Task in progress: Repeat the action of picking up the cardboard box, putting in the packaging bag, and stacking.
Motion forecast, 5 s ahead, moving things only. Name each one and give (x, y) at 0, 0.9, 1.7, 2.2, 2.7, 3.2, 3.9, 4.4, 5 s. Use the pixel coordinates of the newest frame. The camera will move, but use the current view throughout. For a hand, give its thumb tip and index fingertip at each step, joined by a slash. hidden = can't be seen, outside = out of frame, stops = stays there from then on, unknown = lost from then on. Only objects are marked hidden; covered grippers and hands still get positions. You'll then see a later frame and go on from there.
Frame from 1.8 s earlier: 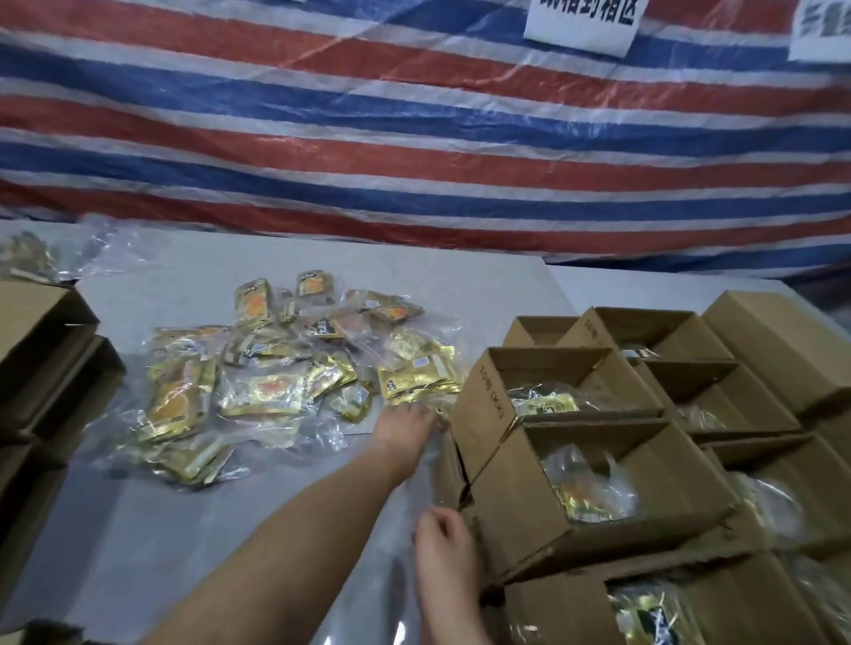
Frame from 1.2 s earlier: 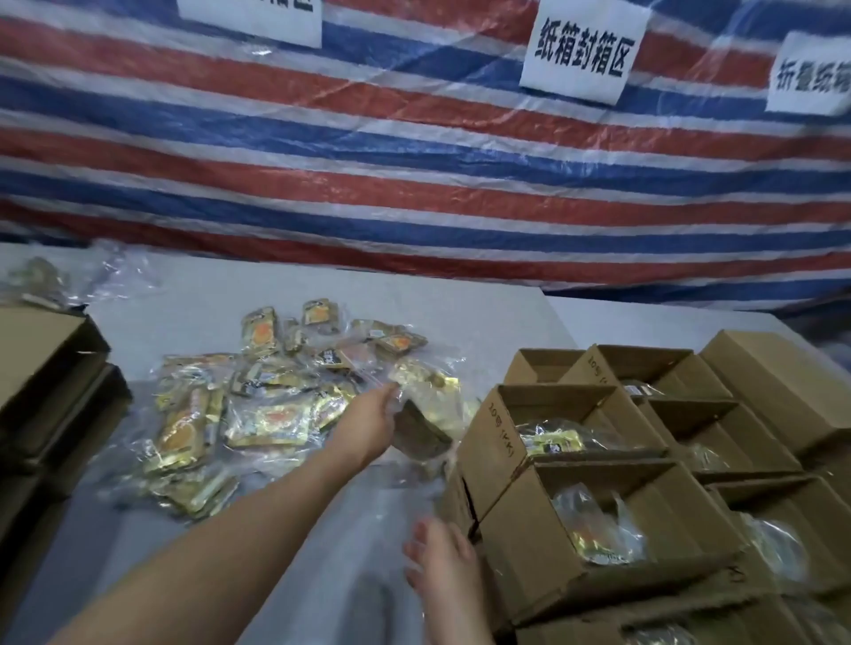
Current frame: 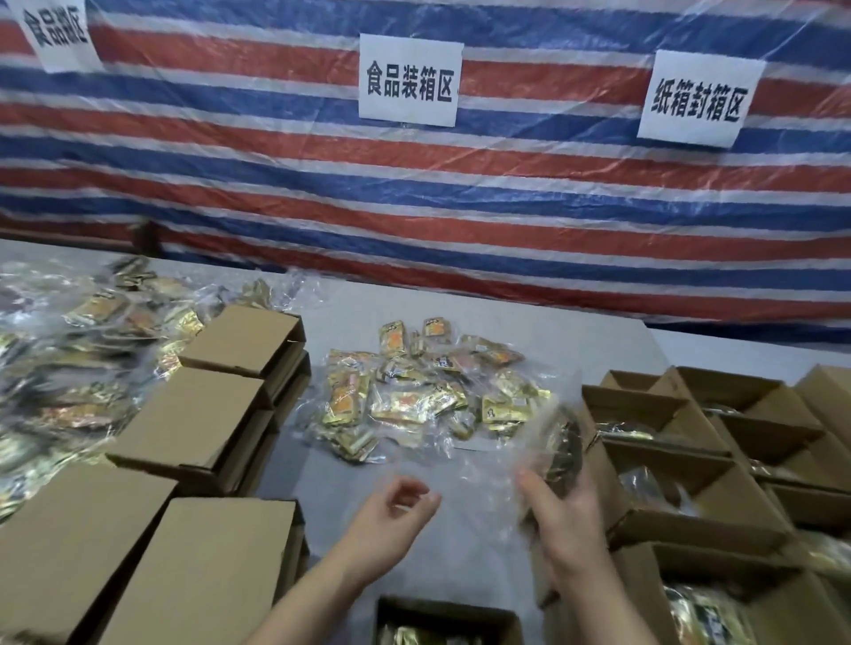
open cardboard box: (448, 625) outside outside outside (444, 638) (437, 599) (772, 414) (813, 408) (800, 419)
clear bag of gold snack packets: (552, 459) (422, 644) outside outside outside outside outside outside hidden
left hand: (437, 495)/(430, 494) (391, 588)/(396, 609) (398, 595)/(400, 621) (394, 595)/(401, 610) (390, 567)/(395, 559) (377, 513)/(390, 514) (771, 319)/(769, 289) (815, 339)/(791, 310) (838, 360)/(831, 342)
right hand: (511, 469)/(525, 439) outside/(413, 597) outside (441, 644)/outside (500, 627)/(499, 620) (522, 581)/(514, 573) outside outside outside

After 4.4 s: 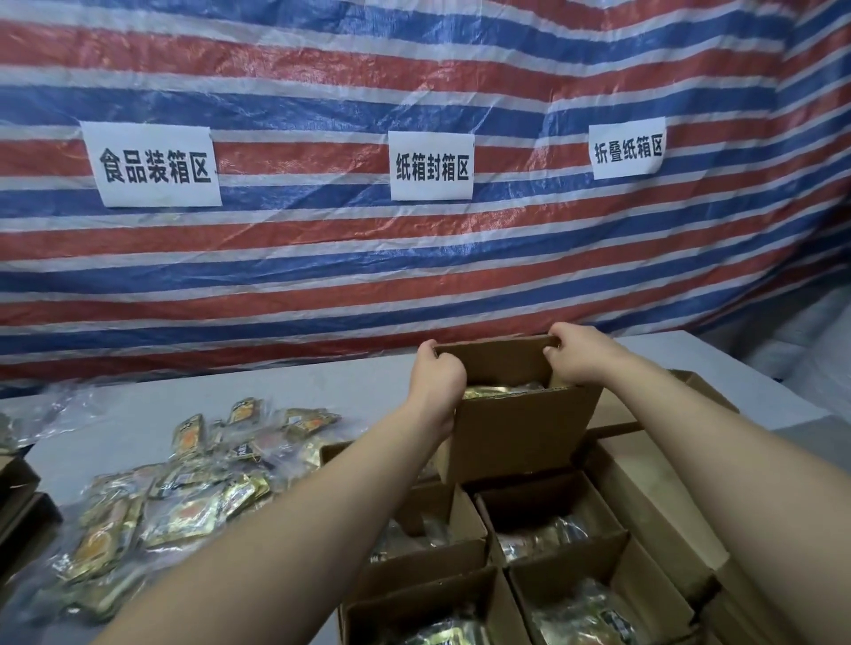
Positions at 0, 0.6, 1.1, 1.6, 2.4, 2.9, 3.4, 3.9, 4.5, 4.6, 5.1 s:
clear bag of gold snack packets: (101, 535) (101, 535) (101, 535) (101, 535) (101, 535) (101, 535) (101, 535) (101, 535) (101, 535) (101, 535) (109, 519)
left hand: (448, 361)/(442, 338) (479, 372)/(482, 356) (432, 326)/(417, 315) (119, 434)/(136, 442) outside outside outside outside outside outside (131, 528)/(88, 513)
right hand: (541, 346)/(540, 342) (549, 358)/(552, 345) (497, 316)/(501, 307) (196, 380)/(198, 395) outside outside outside outside outside outside (201, 598)/(219, 601)

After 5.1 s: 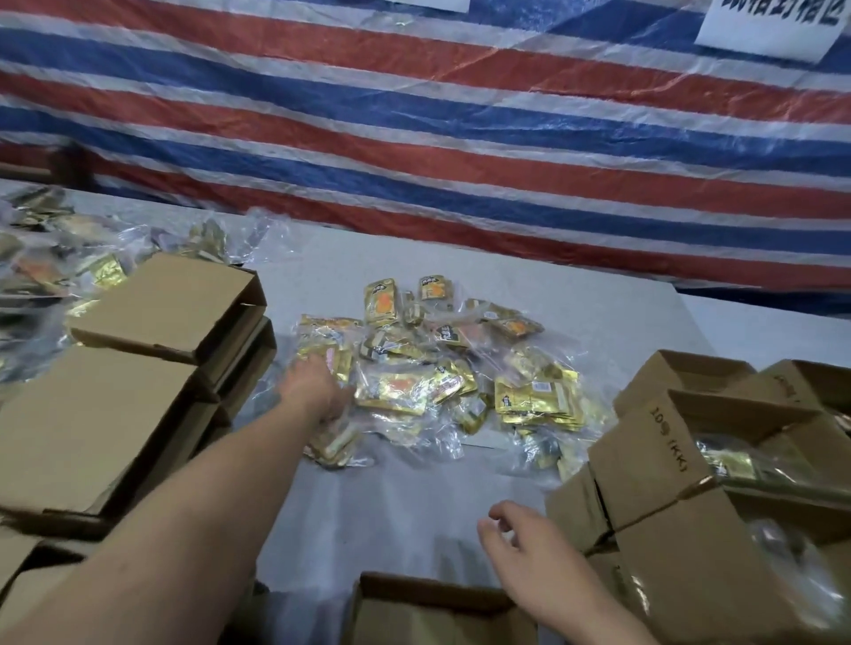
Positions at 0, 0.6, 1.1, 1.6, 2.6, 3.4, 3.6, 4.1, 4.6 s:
open cardboard box: (439, 614) (439, 614) (439, 614) (430, 638) outside outside outside outside outside
clear bag of gold snack packets: (327, 366) (340, 333) (560, 414) (471, 590) outside outside outside outside hidden
clear bag of gold snack packets: (335, 443) (335, 443) (335, 443) (335, 443) (335, 443) (335, 443) (335, 443) (334, 439) (332, 471)
left hand: (354, 385)/(311, 354) (352, 364)/(315, 334) (578, 534)/(549, 398) (371, 586)/(375, 584) (384, 602)/(394, 612) (394, 611)/(399, 629) (402, 579)/(384, 564) (327, 439)/(338, 407) (343, 488)/(334, 434)
right hand: (478, 515)/(480, 516) (468, 464)/(468, 479) (528, 433)/(484, 421) (435, 641)/(444, 580) outside (470, 584)/(471, 599) (478, 586)/(484, 622) (520, 545)/(521, 575) (506, 530)/(491, 542)

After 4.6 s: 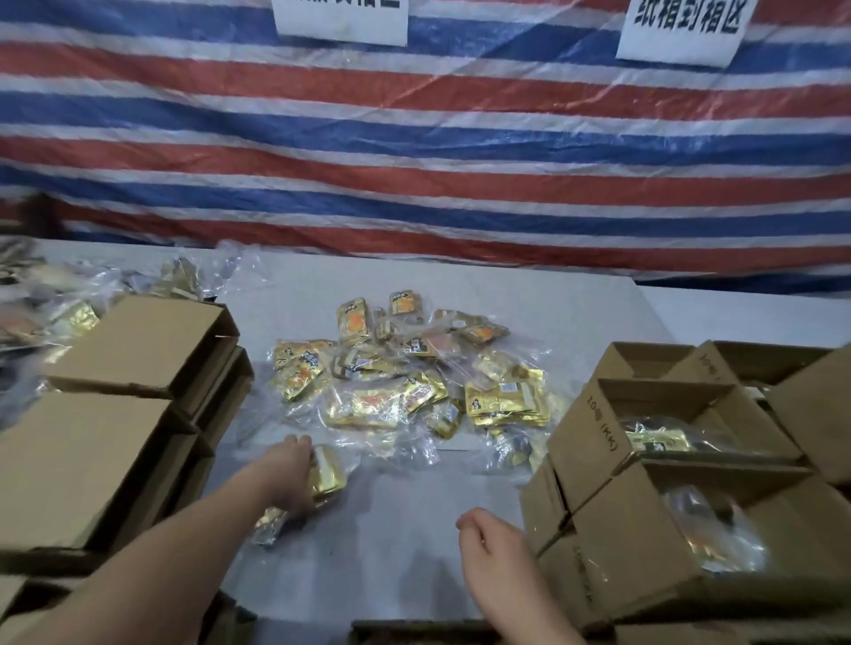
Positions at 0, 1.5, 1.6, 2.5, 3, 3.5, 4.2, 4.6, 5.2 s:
open cardboard box: (432, 634) outside outside outside outside (412, 562) outside outside outside
clear bag of gold snack packets: (306, 485) outside outside outside outside stops
left hand: (320, 501)/(309, 451) (355, 618)/(381, 629) (355, 613)/(379, 626) (361, 614)/(378, 620) (366, 622)/(363, 597) (333, 524)/(338, 504) outside outside outside
right hand: (468, 521)/(456, 535) outside outside outside (490, 611)/(488, 577) (532, 567)/(529, 505) outside outside outside

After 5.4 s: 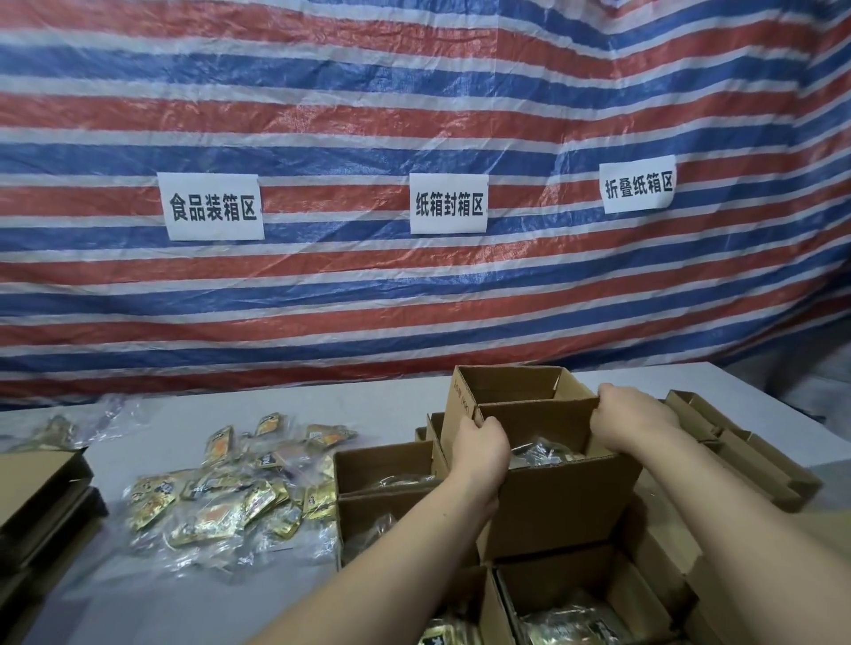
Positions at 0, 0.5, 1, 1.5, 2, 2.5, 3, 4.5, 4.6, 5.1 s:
open cardboard box: (553, 479) (533, 490) stops
clear bag of gold snack packets: (210, 519) (210, 519) (210, 519) (210, 519) (210, 519) (210, 519) (210, 519) (223, 571) (238, 601) outside
left hand: (492, 423)/(477, 411) (440, 392)/(435, 398) (99, 508)/(121, 512) outside outside outside (189, 573)/(192, 557) (168, 510)/(227, 521) (131, 541)/(193, 545) outside
right hand: (603, 412)/(601, 404) (541, 360)/(549, 352) (195, 418)/(205, 425) (56, 622)/(56, 632) outside/(68, 559) outside (253, 622)/(273, 601) (129, 588)/(191, 521) (155, 623)/(191, 547) outside

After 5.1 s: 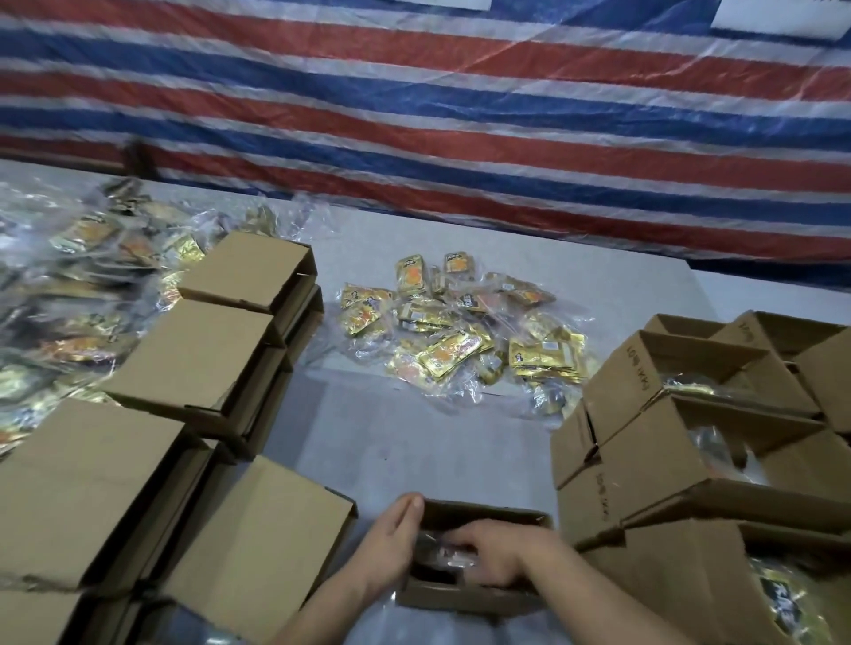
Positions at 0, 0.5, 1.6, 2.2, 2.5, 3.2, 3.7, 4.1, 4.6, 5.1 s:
open cardboard box: (472, 559) (479, 555) (471, 523) hidden hidden (476, 558) (487, 562) (487, 570) (490, 576) (469, 570)
clear bag of gold snack packets: (453, 351) (453, 351) (469, 341) (483, 336) (566, 324) (584, 477) (461, 564) (447, 564) (466, 563) (464, 571)
left hand: (420, 501)/(431, 521) (418, 504)/(430, 517) (465, 370)/(445, 340) (482, 364)/(457, 348) (573, 358)/(531, 332) (423, 489)/(416, 475) (419, 509)/(425, 493) (425, 510)/(432, 501) (427, 517)/(433, 501) (435, 513)/(433, 494)
right hand: (465, 578)/(437, 550) (437, 552)/(448, 562) (503, 501)/(515, 512) (519, 413)/(522, 422) (601, 300)/(547, 298) (522, 444)/(566, 412) (446, 587)/(444, 517) (444, 590)/(451, 552) (450, 559)/(455, 544) (500, 524)/(502, 536)

